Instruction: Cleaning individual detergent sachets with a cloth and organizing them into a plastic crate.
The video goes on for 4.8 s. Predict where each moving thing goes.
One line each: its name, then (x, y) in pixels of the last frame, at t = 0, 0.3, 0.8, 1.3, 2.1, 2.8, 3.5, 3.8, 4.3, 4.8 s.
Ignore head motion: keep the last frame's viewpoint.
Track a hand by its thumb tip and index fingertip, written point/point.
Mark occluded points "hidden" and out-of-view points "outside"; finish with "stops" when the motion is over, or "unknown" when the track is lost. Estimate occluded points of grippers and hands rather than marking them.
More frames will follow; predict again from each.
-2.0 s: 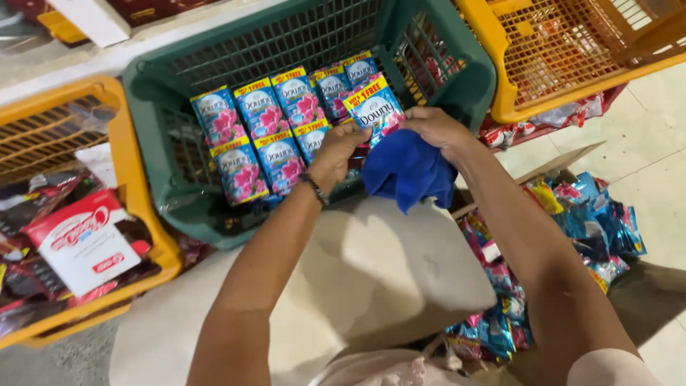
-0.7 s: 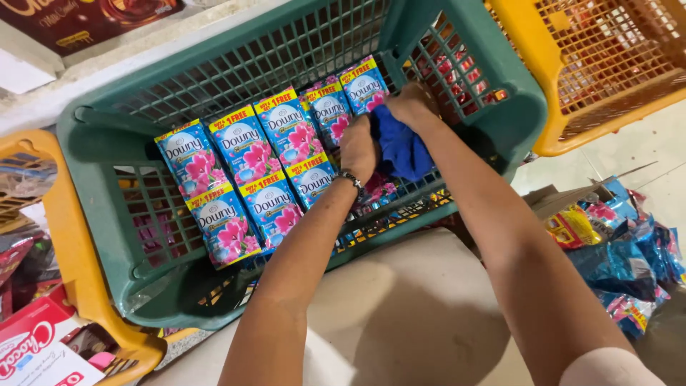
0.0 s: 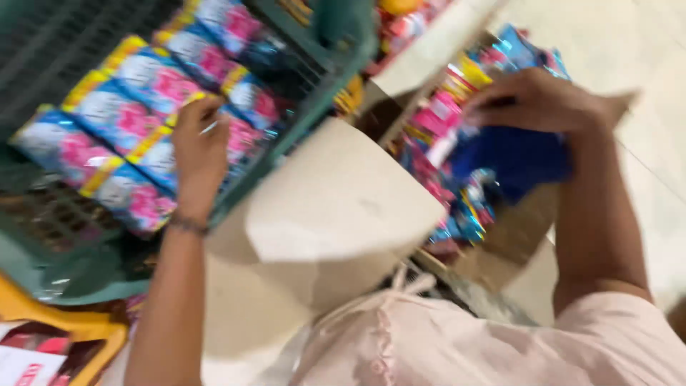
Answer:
blue cloth: (508, 159) (477, 212) (422, 204) (415, 208) (458, 280) (473, 180) (384, 195) (262, 241) (282, 253) (274, 245)
blue Downy sachet: hidden hidden hidden hidden (371, 189) (276, 239) (290, 237) (269, 249) stops
left hand: (225, 124)/(218, 103) (223, 193)/(219, 181) (181, 235)/(177, 228) (167, 237)/(165, 237) (247, 273)/(258, 211) (244, 250)/(254, 228) (255, 244)/(277, 221) (229, 241)/(256, 220) (217, 255)/(258, 220) (218, 255)/(247, 233)
right hand: (482, 122)/(471, 114) (437, 194)/(435, 184) (386, 181)/(394, 169) (412, 174)/(411, 171) (413, 216)/(424, 236) (461, 125)/(451, 124) (389, 117)/(382, 103) (250, 302)/(226, 261) (259, 300)/(246, 288) (305, 314)/(272, 287)

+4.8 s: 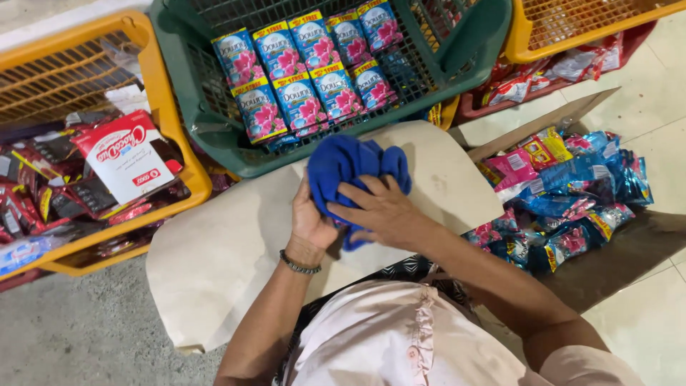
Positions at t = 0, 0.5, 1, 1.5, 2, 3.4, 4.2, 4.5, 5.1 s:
blue cloth: (354, 175) (380, 189) (414, 187) (433, 203) (449, 86) (456, 95) (567, 186) (481, 249) (475, 253)
blue Downy sachet: (338, 186) (338, 185) (355, 208) (341, 157) (404, 12) (401, 75) (401, 56) stops
left hand: (307, 167)/(335, 162) (314, 161)/(332, 154) (350, 186)/(344, 173) (310, 139)/(312, 127) outside (371, 49)/(373, 51) (366, 124)/(361, 115) (348, 128)/(343, 125) (332, 134)/(333, 134)
right hand: (349, 241)/(335, 207) (382, 227)/(376, 211) (422, 176)/(420, 168) (428, 196)/(402, 160) (448, 47)/(443, 46) (423, 76)/(429, 81) (556, 159)/(552, 154) (460, 224)/(462, 222) (430, 232)/(431, 239)

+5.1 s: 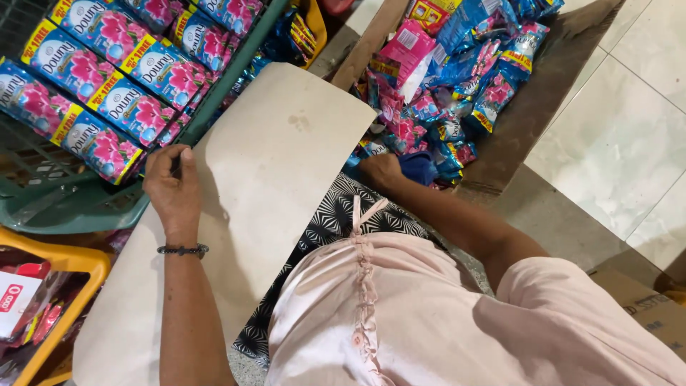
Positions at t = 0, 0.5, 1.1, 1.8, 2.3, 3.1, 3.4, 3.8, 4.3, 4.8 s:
blue cloth: (416, 169) (423, 169) (453, 126) (286, 216) (290, 211) (200, 171) (221, 176) (260, 219) (190, 136) (201, 167)
blue Downy sachet: hidden (367, 151) (400, 79) (206, 171) (213, 177) (207, 179) (184, 169) (182, 174) (210, 187) (186, 178)
left hand: (186, 151)/(188, 149) (184, 152)/(186, 150) (203, 153)/(199, 142) (197, 162)/(201, 139) (153, 162)/(179, 152) (159, 167)/(188, 141) (127, 173)/(167, 137) (121, 170)/(154, 131) (146, 168)/(180, 145) (176, 171)/(202, 138)
right hand: (367, 171)/(372, 176) (373, 166)/(382, 168) (437, 97)/(450, 100) (261, 167)/(254, 166) (257, 184)/(262, 176) (180, 204)/(145, 170) (202, 221)/(187, 217) (265, 265)/(252, 266) (178, 176)/(146, 164) (182, 212)/(162, 204)

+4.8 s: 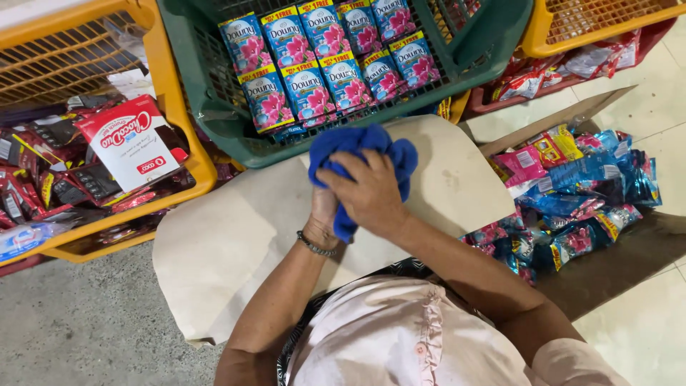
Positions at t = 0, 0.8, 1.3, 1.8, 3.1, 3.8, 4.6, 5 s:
blue cloth: (364, 161) (387, 239) (408, 172) (454, 79) (420, 76) (410, 87) (398, 98) (404, 87)
blue Downy sachet: (335, 163) (320, 134) (356, 114) (320, 78) (365, 33) (375, 52) (384, 57) (384, 57)
left hand: (318, 152)/(348, 140) (274, 109)/(311, 92) (342, 96)/(351, 101) (305, 68)/(313, 70) (344, 17)/(349, 25) (353, 37)/(352, 41) (348, 35)/(355, 35) (360, 51)/(358, 50)
right hand: (328, 185)/(316, 171) (376, 223)/(400, 238) (396, 130)/(392, 134) (405, 79)/(408, 80) (388, 51)/(390, 52) (392, 62)/(395, 61) (397, 76)/(399, 72) (398, 44)/(406, 49)

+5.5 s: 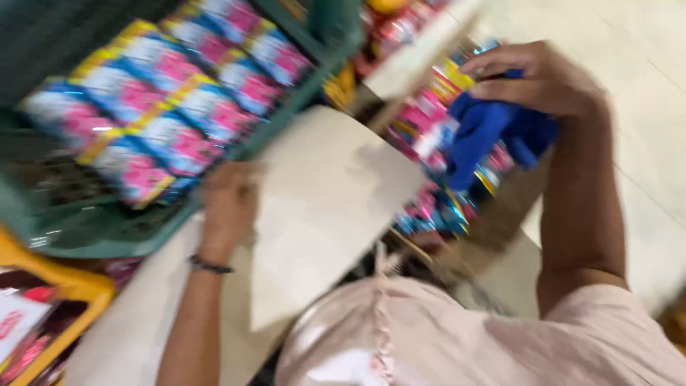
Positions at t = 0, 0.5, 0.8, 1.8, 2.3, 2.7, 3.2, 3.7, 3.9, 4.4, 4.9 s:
blue cloth: (495, 129) (437, 211) (441, 200) (368, 170) (302, 275) (233, 184) (229, 222) (214, 134) (226, 196) (273, 195) (284, 178)
blue Downy sachet: hidden hidden hidden (306, 104) (233, 220) (254, 232) (282, 265) (264, 248) (257, 235) (256, 239) (238, 234)
left hand: (257, 182)/(257, 176) (239, 181)/(241, 175) (217, 179)/(220, 174) (201, 206)/(219, 168) (172, 219)/(216, 182) (203, 205)/(235, 185) (201, 212)/(227, 170) (226, 214)/(239, 176) (206, 203)/(222, 177) (212, 207)/(242, 195) (177, 212)/(203, 172)
right hand: (480, 96)/(469, 69) (413, 200)/(411, 200) (407, 200)/(400, 186) (364, 124)/(346, 117) (263, 237)/(251, 233) (221, 235)/(206, 208) (225, 272)/(211, 266) (223, 144)/(215, 117) (244, 218)/(217, 180) (245, 218)/(227, 202) (275, 164)/(263, 152)

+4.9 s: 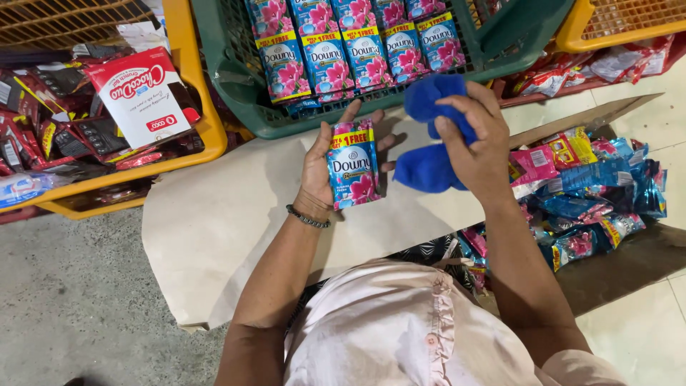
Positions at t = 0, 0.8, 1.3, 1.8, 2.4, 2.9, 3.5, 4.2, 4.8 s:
blue cloth: (437, 134) (415, 197) (411, 207) (424, 180) (446, 64) (417, 69) (409, 76) (410, 72) (496, 38)
blue Downy sachet: (353, 165) (343, 156) (344, 157) (381, 99) outside (391, 10) stops
left hand: (324, 119)/(358, 100) (313, 118)/(339, 93) (308, 118)/(335, 91) (338, 43)/(379, 26) outside outside outside outside (388, 25)/(394, 11)
right hand: (438, 118)/(437, 104) (377, 229)/(368, 218) (366, 230)/(368, 227) (403, 139)/(399, 141) (440, 18)/(435, 22) (405, 29)/(417, 42) (400, 30)/(408, 28) (402, 29)/(413, 31) outside

